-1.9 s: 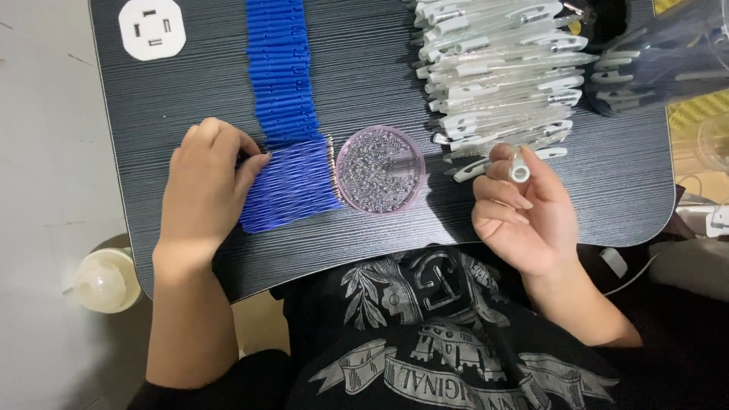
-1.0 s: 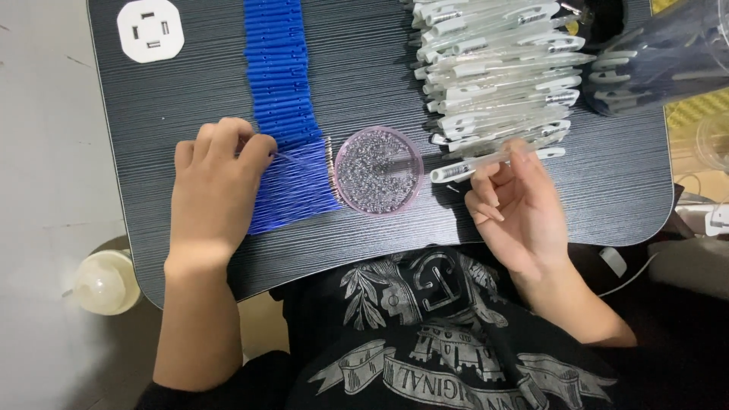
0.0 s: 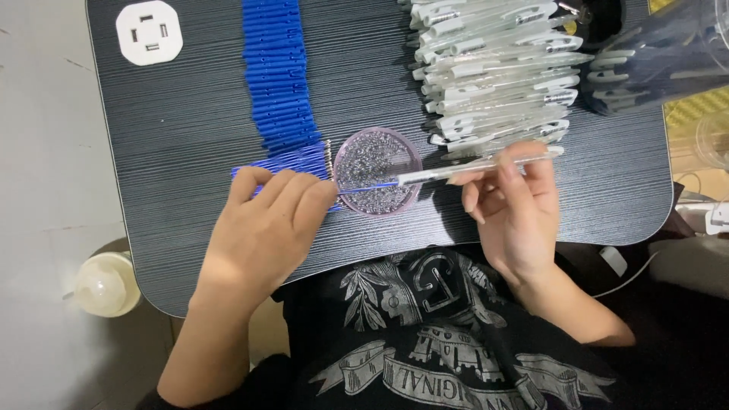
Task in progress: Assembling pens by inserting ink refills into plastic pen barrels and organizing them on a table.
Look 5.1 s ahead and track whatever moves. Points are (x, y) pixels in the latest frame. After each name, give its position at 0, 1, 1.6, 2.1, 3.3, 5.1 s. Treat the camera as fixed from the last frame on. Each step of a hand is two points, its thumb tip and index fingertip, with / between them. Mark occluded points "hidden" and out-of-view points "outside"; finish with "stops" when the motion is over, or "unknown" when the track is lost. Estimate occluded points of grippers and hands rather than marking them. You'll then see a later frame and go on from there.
clear pen barrel with white clip: (473, 169) (486, 161) (468, 187) (442, 213) (485, 257) hidden
blue ink refill: (364, 188) (499, 158) (482, 185) (456, 212) (499, 260) hidden
blue pen plunger: hidden (332, 157) (381, 196) (363, 217) (384, 247) hidden
left hand: (323, 193)/(333, 191) (317, 165)/(312, 151) (364, 210)/(370, 194) (375, 230)/(366, 210) (379, 249)/(371, 260) (385, 226)/(376, 231)
right hand: (510, 159)/(509, 159) (531, 150)/(518, 147) (506, 174)/(512, 186) (473, 215)/(469, 211) (504, 286)/(512, 255) (679, 101)/(680, 78)

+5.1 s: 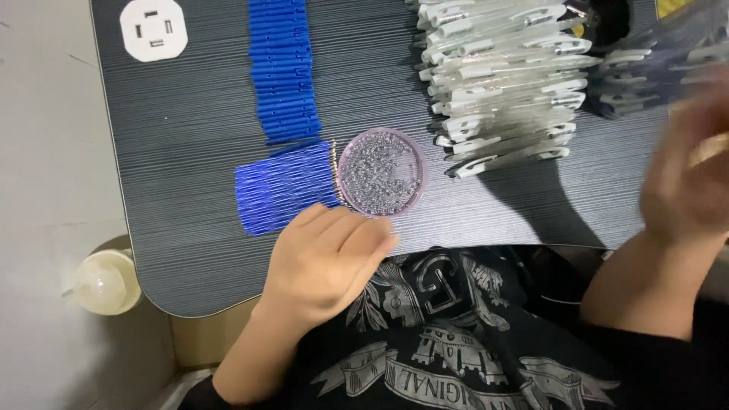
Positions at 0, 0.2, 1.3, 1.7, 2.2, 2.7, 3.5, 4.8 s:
clear pen barrel with white clip: (503, 159) (503, 159) (473, 181) (457, 177) (453, 182) (449, 186) (498, 182) (425, 216)
blue ink refill: hidden hidden hidden hidden hidden hidden (299, 213) (428, 216)
small metal spring: hidden hidden (394, 171) (408, 181) (405, 183) (414, 189) hidden hidden
left hand: (391, 228)/(383, 233) (380, 198)/(376, 194) (390, 178)/(388, 165) (401, 190)/(402, 174) (405, 191)/(405, 175) (420, 206)/(421, 173) (303, 221)/(295, 215) (405, 275)/(377, 232)
right hand: (693, 104)/(696, 81) (521, 166)/(513, 146) (477, 179)/(463, 165) (465, 179)/(454, 165) (463, 183)/(448, 170) (458, 190)/(445, 171) (483, 194)/(484, 181) (433, 219)/(416, 202)

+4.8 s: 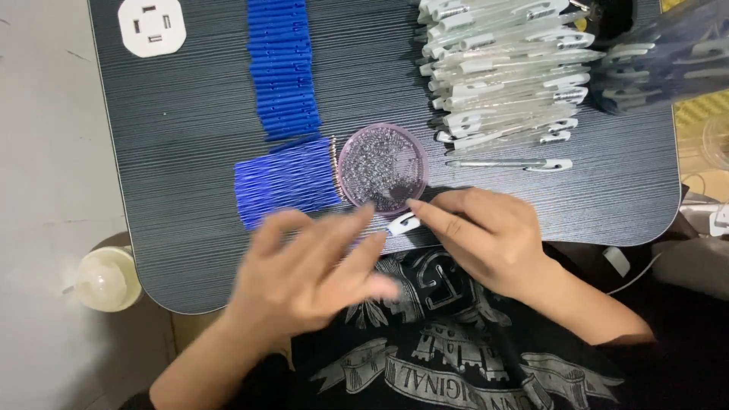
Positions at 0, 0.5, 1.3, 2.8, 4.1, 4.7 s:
clear pen barrel with white clip: (424, 216) (469, 211) (446, 192) (435, 227) hidden hidden
clear pen barrel with white clip: (509, 164) (509, 164) (509, 164) (509, 164) (509, 164) (499, 176)
blue ink refill: (426, 216) (470, 212) (455, 196) (443, 228) hidden hidden
blue pen plunger: (294, 140) (295, 138) (389, 192) (401, 230) hidden hidden
left hand: (403, 276)/(375, 234) (278, 145)/(281, 139) (355, 198)/(367, 184) (409, 229)/(382, 231) (298, 213)/(259, 167) (367, 199)/(359, 192)
right hand: (432, 220)/(415, 203) (458, 209)/(455, 190) (450, 200)/(446, 177) (438, 232)/(433, 209) unknown

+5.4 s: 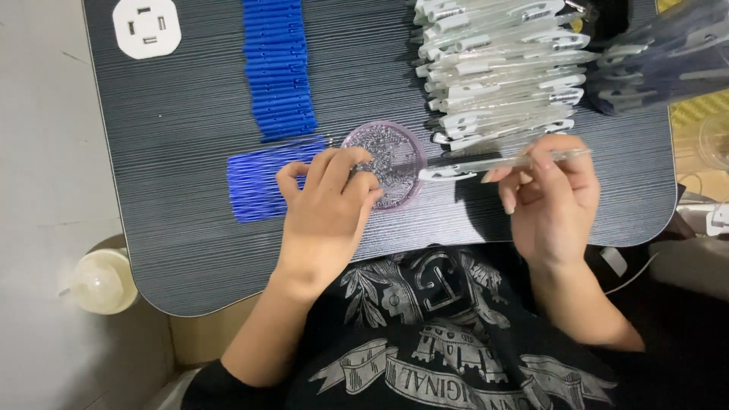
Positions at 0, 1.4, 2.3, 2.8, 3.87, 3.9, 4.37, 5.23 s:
clear pen barrel with white clip: (503, 163) (493, 151) (437, 199) (474, 174) (459, 168) (460, 168) (445, 196) (468, 224)
blue ink refill: hidden (294, 210) (370, 232) (470, 177) (470, 167) (470, 167) (455, 194) (481, 226)
blue pen plunger: hidden hidden (290, 136) (294, 135) (356, 174) (361, 178) (363, 208) (373, 219)
left hand: (379, 191)/(370, 187) (302, 210)/(298, 214) (350, 228)/(342, 235) (281, 134)/(280, 129) (330, 200)/(340, 173) (332, 203)/(343, 175) (349, 212)/(360, 197) (369, 221)/(369, 216)
right hand: (542, 156)/(541, 152) (520, 141)/(507, 139) (471, 180)/(469, 182) (496, 162)/(486, 160) (505, 160)/(498, 159) (505, 161)/(497, 159) (477, 196)/(481, 190) (494, 236)/(501, 221)

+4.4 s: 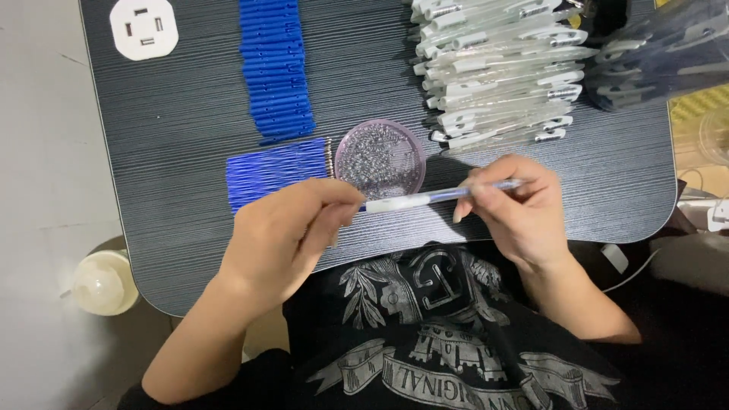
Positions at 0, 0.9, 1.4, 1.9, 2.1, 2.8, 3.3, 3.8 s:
clear pen barrel with white clip: (442, 196) (466, 225) hidden hidden hidden hidden hidden hidden
blue ink refill: (453, 194) (480, 226) hidden hidden hidden hidden hidden hidden
blue pen plunger: (360, 208) (371, 220) hidden hidden hidden hidden hidden hidden
pile of clear pen barrels: (499, 74) (499, 74) (499, 74) (499, 74) (499, 74) (498, 93) (498, 110) (497, 113)
left hand: (347, 213)/(357, 198) (366, 222)/(367, 216) (373, 222)/(387, 208) (374, 217)/(375, 206) (382, 215)/(381, 208) (382, 215)/(381, 208) (395, 207)/(382, 229) (449, 252)/(437, 252)
right hand: (476, 195)/(480, 189) (493, 236)/(501, 220) unknown

